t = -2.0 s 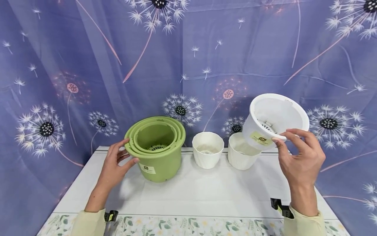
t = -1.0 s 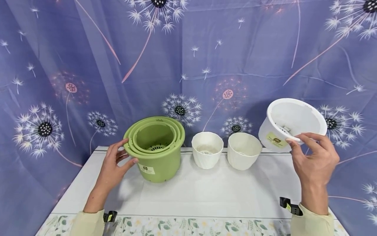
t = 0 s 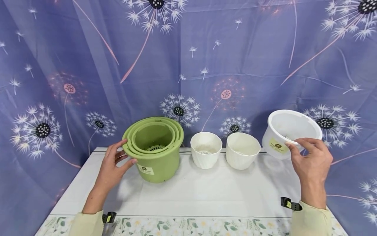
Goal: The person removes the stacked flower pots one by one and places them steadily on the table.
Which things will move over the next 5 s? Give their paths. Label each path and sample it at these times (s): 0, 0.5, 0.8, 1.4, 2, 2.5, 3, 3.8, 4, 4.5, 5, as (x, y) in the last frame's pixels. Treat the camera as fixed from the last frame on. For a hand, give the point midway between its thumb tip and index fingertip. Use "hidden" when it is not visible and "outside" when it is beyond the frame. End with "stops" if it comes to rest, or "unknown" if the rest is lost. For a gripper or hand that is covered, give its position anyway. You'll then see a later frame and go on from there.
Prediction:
white flower pot with yellow label: (291, 134) (288, 139) (286, 141) (284, 144) (282, 147) stops
right hand: (295, 141) (293, 145) (291, 147) (289, 150) (286, 152) (285, 154) (285, 153) (284, 154) (284, 153) (285, 151) (285, 147)

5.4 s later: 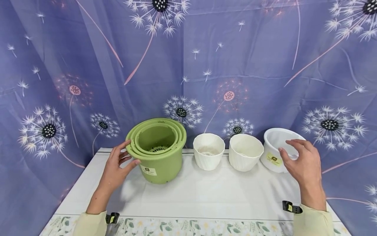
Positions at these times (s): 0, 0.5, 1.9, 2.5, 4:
right hand: (286, 146) (281, 144) (264, 141) (253, 141) (208, 142)

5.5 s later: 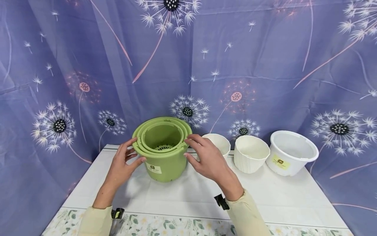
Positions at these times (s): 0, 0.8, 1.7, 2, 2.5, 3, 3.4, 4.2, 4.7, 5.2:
right hand: (187, 148) (177, 147) (172, 148) (172, 150) (171, 149) (170, 149) (169, 149) (172, 150) stops

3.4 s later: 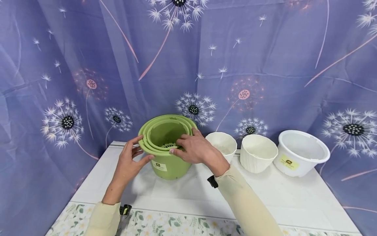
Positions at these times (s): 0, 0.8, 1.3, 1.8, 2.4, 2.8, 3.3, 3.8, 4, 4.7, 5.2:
small green flower pot: (168, 137) (171, 136) (170, 136) (170, 135) (169, 134) (170, 132) (170, 131) (170, 128) (171, 127) (172, 123) (173, 121)
right hand: (175, 147) (177, 148) (179, 149) (179, 148) (178, 146) (178, 143) (178, 141) (179, 139) (179, 137) (181, 134) (181, 132)

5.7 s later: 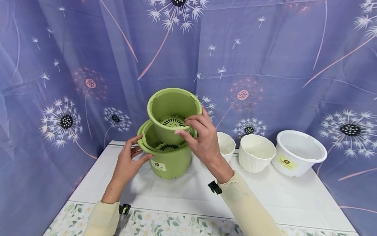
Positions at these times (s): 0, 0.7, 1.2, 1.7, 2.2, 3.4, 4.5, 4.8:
small green flower pot: (174, 117) (176, 115) (181, 115) (186, 117) (193, 120) (209, 131) (221, 142) (223, 145)
right hand: (182, 129) (186, 128) (190, 131) (196, 135) (204, 140) (222, 158) (237, 171) (239, 174)

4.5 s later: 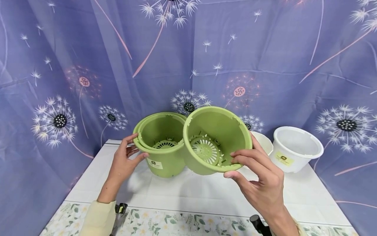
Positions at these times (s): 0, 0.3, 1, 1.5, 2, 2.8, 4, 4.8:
small green flower pot: (216, 140) (218, 143) (220, 151) (219, 157) (219, 160) (220, 166) (216, 177) (215, 180)
right hand: (232, 169) (233, 172) (238, 179) (238, 182) (240, 182) (242, 183) (239, 189) (237, 191)

